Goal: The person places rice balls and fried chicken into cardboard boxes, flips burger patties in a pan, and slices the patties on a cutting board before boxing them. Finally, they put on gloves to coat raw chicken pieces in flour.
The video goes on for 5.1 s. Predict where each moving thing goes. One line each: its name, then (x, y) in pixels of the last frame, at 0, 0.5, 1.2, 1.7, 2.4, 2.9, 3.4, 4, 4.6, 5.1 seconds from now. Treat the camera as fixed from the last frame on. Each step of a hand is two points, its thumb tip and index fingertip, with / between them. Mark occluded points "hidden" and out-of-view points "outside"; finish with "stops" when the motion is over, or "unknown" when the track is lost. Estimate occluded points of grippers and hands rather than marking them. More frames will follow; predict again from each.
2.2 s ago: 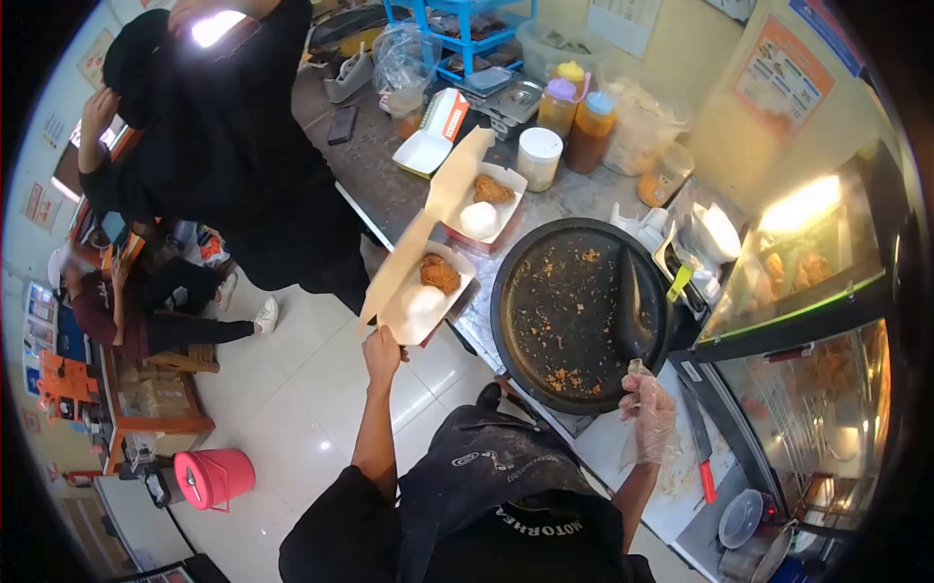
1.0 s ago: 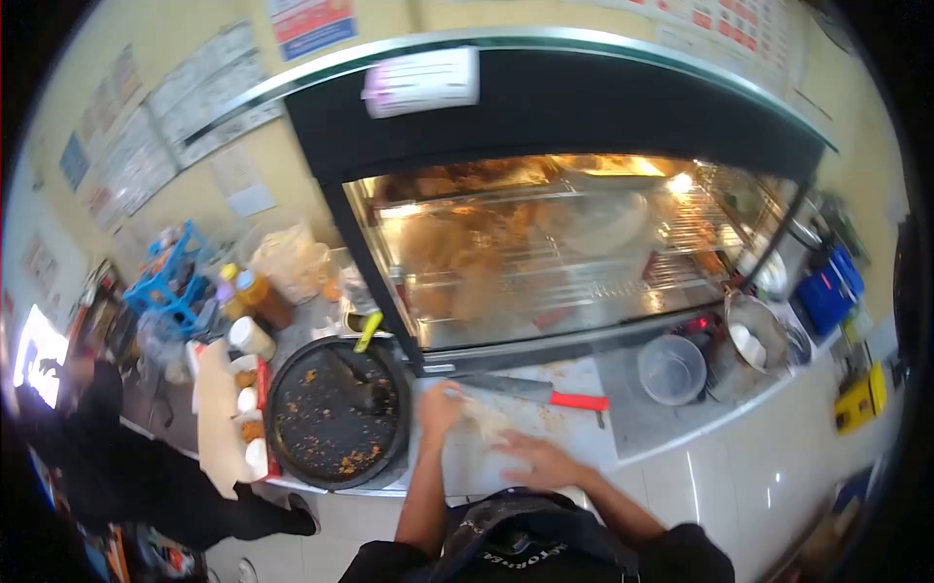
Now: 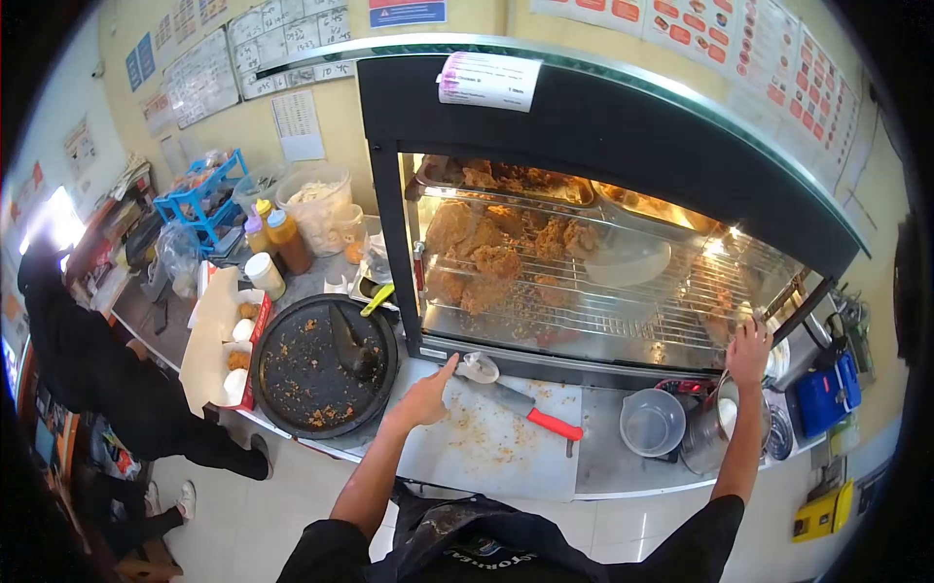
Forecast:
red and white takeout box with rice and chicken: (229, 375) (229, 375) (229, 375) (229, 375) (212, 374) (212, 376) (214, 374) (209, 365) stops
white and pink order slip: (489, 82) (489, 81) (318, 376) (234, 376) (241, 408) (238, 393) (237, 393) (231, 384) stops
clear plastic glove: (476, 369) (466, 394) (466, 394) (466, 394) (466, 394) (466, 394) (466, 394) hidden hidden hidden
sliding glass warmer door: (708, 299) (722, 296) (461, 326) hidden hidden hidden hidden hidden hidden hidden
left hand: (446, 400)/(456, 367) (484, 108)/(424, 70) (312, 394)/(307, 382) (230, 411)/(226, 396) (212, 404)/(209, 402) (200, 401)/(196, 399) (212, 411)/(208, 406) (209, 397)/(199, 384) (215, 418)/(202, 411) (263, 513)/(264, 512)
right hand: (735, 342)/(741, 328) (754, 364)/(767, 337) (352, 362)/(360, 361) (233, 362)/(231, 358) (244, 399)/(241, 383) (237, 390)/(230, 378) (239, 379)/(239, 370) (241, 384)/(235, 378) (230, 366)/(224, 359) (267, 332)/(262, 316)

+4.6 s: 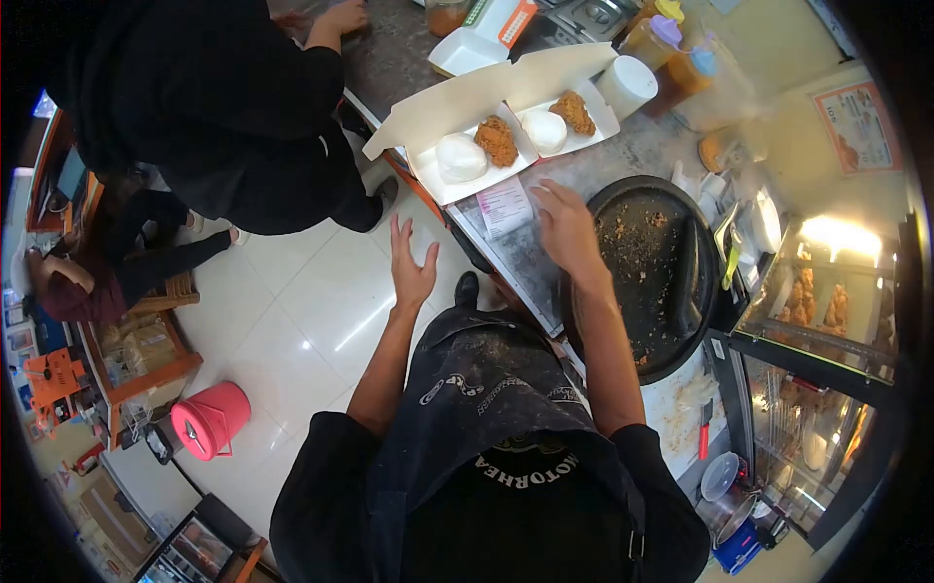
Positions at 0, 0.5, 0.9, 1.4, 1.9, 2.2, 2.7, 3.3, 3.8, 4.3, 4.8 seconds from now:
left hand: (435, 244)/(412, 221) (400, 345)/(395, 335) (437, 283)/(429, 287) (488, 381)/(485, 369) (571, 451)/(571, 438) (589, 544)/(595, 537) (588, 578)/(591, 569) outside outside outside outside
right hand: (542, 211)/(535, 193) (669, 253)/(679, 229) (678, 355)/(698, 351) (577, 536)/(580, 536) (523, 564)/(535, 567) (436, 564)/(423, 562) (495, 559)/(487, 560) outside outside outside outside

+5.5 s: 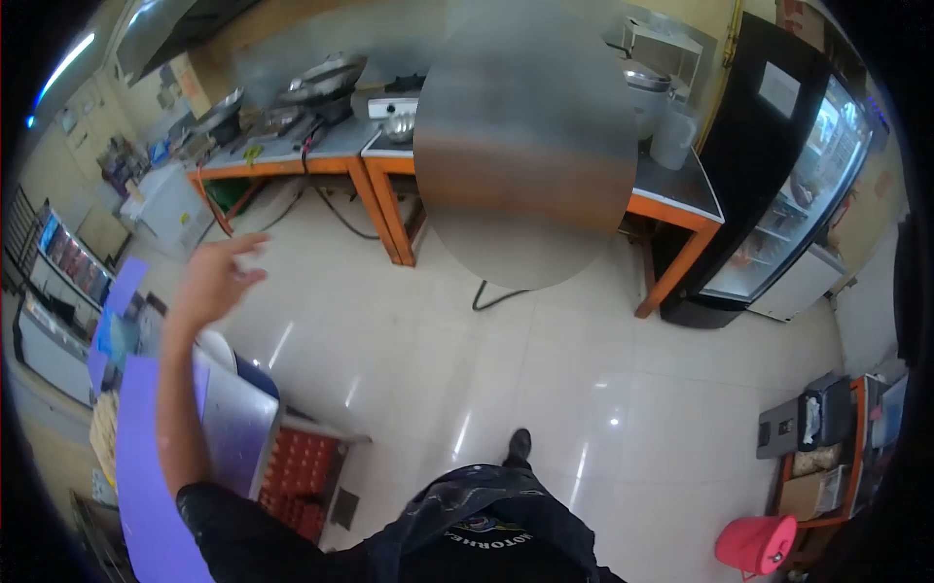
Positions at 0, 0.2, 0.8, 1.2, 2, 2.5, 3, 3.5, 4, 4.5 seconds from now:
square grill pan with wooden handle: (486, 77) (486, 77) (486, 77) (486, 70) (477, 60) (479, 63) (478, 65) (492, 97) (567, 240) (646, 534)
gray slotted spatula: hidden hidden (492, 65) (495, 71) (502, 98) (502, 98) (502, 98) (502, 98) (597, 307) (597, 572)
left hand: (261, 275)/(262, 249) (390, 183)/(385, 179) (470, 79)/(480, 95) (484, 85)/(480, 89) (465, 75)/(459, 77) (454, 81)/(449, 84) (441, 84)/(437, 86) (428, 113)/(423, 112) (457, 215)/(455, 212) (561, 456)/(565, 442)
right hand: (564, 537)/(564, 543) (610, 376)/(613, 379) (502, 74)/(508, 70) (506, 81)/(511, 79) (477, 112)/(484, 117) (494, 122)/(483, 121) (477, 109)/(486, 103) (485, 126)/(476, 137) (480, 254)/(494, 262) outside

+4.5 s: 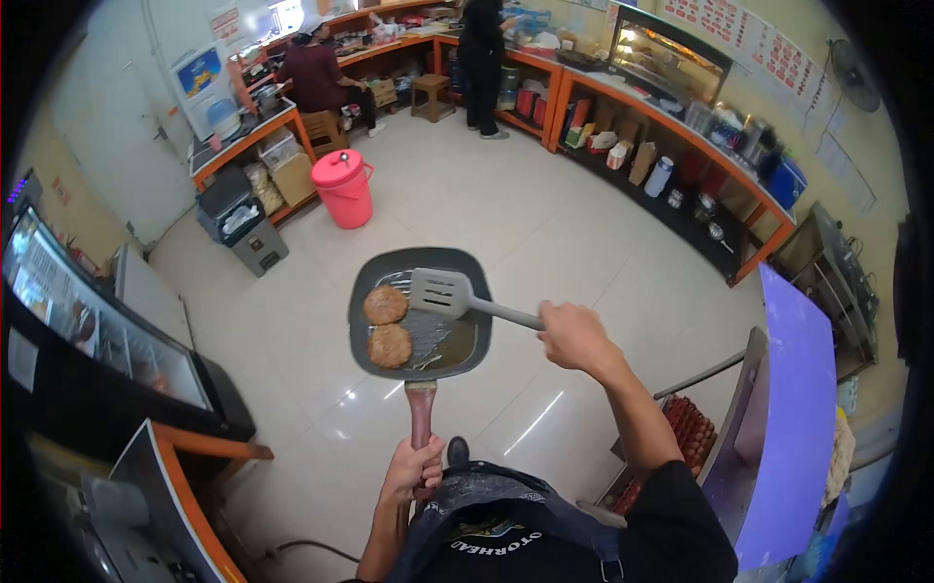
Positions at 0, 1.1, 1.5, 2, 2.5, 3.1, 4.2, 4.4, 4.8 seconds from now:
square grill pan with wooden handle: (420, 313) (567, 78) (591, 66) (594, 52) stops
gray slotted spatula: (467, 302) (575, 113) (611, 91) (599, 72) (631, 85) (646, 103) (614, 81) (633, 83) (627, 94)
burger patty: (385, 305) (385, 305) (385, 305) (586, 65) (616, 57) (615, 74) stops
burger patty: (390, 345) (390, 345) (390, 345) (390, 345) (390, 345) (390, 345) (606, 67) (624, 66) (620, 79)
left hand: (442, 438)/(430, 447) (561, 120)/(555, 124) (578, 95)/(572, 96) (587, 74)/(582, 75) (589, 66)/(585, 67) (590, 62)/(585, 61) (587, 60)/(583, 59) (584, 58)/(580, 57) (579, 54)/(575, 54)
right hand: (548, 337)/(551, 322) (607, 113)/(606, 110) (626, 89)/(629, 91) (615, 71)/(616, 73) (637, 72)/(639, 74) (649, 81)/(651, 82) (617, 61)/(619, 63) (628, 60)/(629, 61) (627, 74)/(628, 74)

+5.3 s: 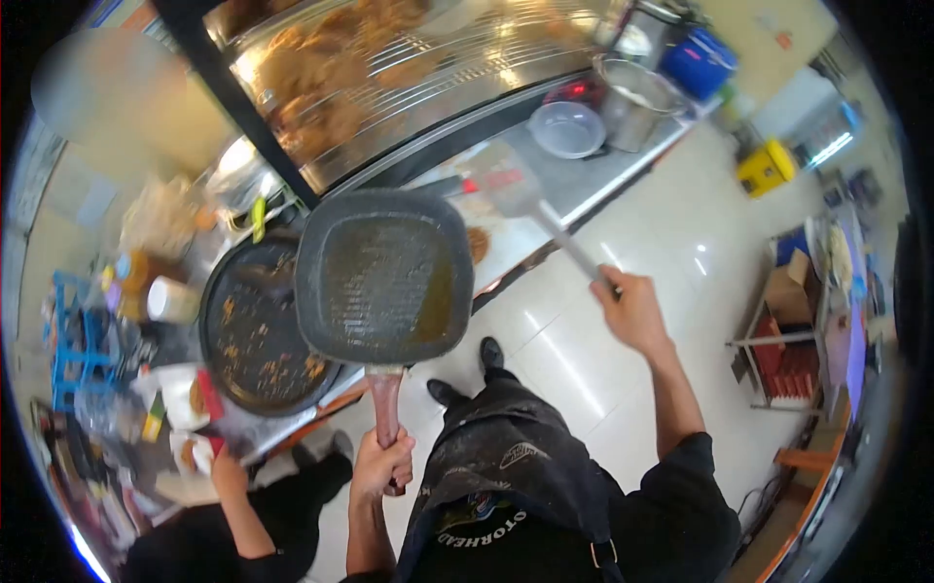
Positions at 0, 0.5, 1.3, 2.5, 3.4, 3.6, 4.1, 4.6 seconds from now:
square grill pan with wooden handle: (384, 277) (634, 281) (789, 247) (878, 324) (866, 462) (852, 483) (820, 519) hidden
gray slotted spatula: (531, 204) (618, 291) (786, 250) (786, 250) (786, 250) (786, 250) (786, 250) hidden
left hand: (411, 438)/(397, 447) (596, 398)/(580, 401) (771, 290)/(764, 290) (866, 309)/(865, 312) (864, 454)/(863, 454) (848, 478)/(848, 475) (814, 517)/(815, 514) (803, 536)/(801, 535)
right hand: (596, 287)/(599, 277) (650, 371)/(655, 350) (742, 414)/(738, 417) (729, 445)/(722, 449) (714, 518)/(709, 517) (734, 538)/(729, 539) (746, 517)/(742, 517) (773, 492)/(771, 486)

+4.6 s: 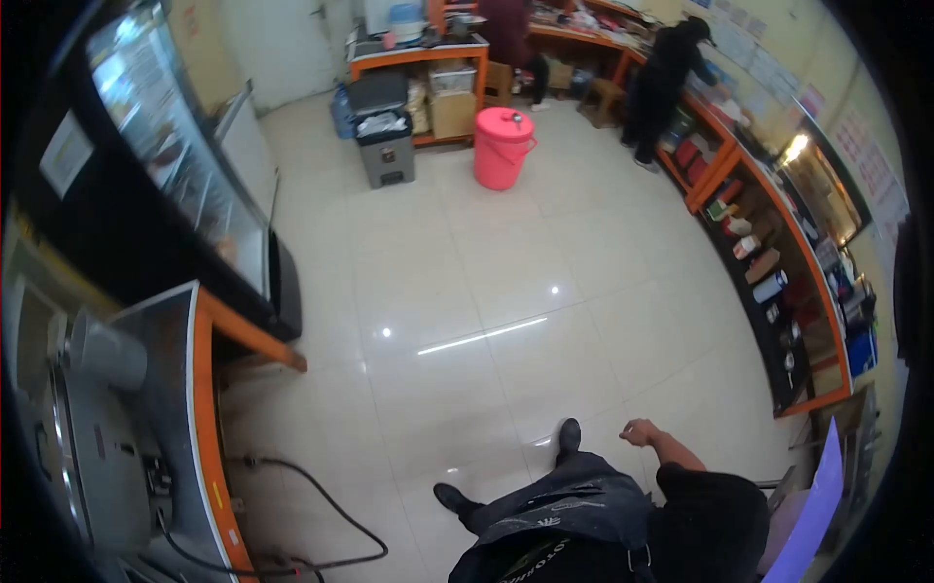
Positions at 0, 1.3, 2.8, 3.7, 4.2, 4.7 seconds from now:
left hand: outside/(260, 582) (768, 207)/(766, 211) (788, 167)/(788, 166) (782, 176)/(782, 178) (783, 148)/(783, 147) (775, 148)/(775, 145)
right hand: (618, 437)/(625, 435) (738, 337)/(739, 342) (790, 174)/(791, 175) (801, 174)/(798, 166) (783, 161)/(783, 162) (781, 157)/(782, 155)

